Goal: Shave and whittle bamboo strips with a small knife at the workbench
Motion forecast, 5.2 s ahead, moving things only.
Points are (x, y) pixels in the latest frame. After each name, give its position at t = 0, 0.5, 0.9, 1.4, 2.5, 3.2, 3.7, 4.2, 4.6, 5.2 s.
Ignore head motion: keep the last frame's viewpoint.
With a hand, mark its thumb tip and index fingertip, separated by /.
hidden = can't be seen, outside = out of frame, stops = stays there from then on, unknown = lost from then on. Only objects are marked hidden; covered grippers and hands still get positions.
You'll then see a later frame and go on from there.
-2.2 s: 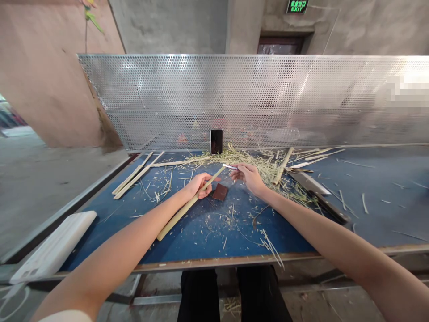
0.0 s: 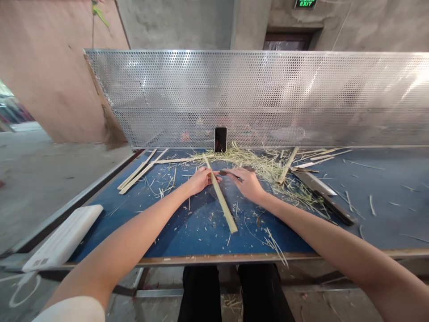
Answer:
wide pale bamboo strip: (219, 192) (223, 199) (217, 199) stops
dark brown sandpaper square: (227, 174) (220, 187) (218, 198) (216, 188) (216, 200) (216, 203) (215, 189) (216, 204) stops
right hand: (229, 175)/(222, 172) (220, 193)/(219, 199) (218, 201)/(213, 207) (216, 200)/(209, 200) (216, 204)/(209, 203) (216, 206)/(213, 210) (217, 200)/(211, 204) (217, 208)/(209, 209) (217, 206)/(210, 208) (216, 206)/(208, 206)

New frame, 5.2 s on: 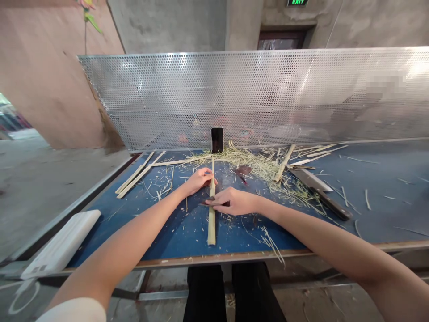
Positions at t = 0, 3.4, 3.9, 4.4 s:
dark brown sandpaper square: (212, 201) (213, 195) (213, 195) (215, 191)
right hand: (213, 206)/(205, 207) (218, 200)/(208, 197) stops

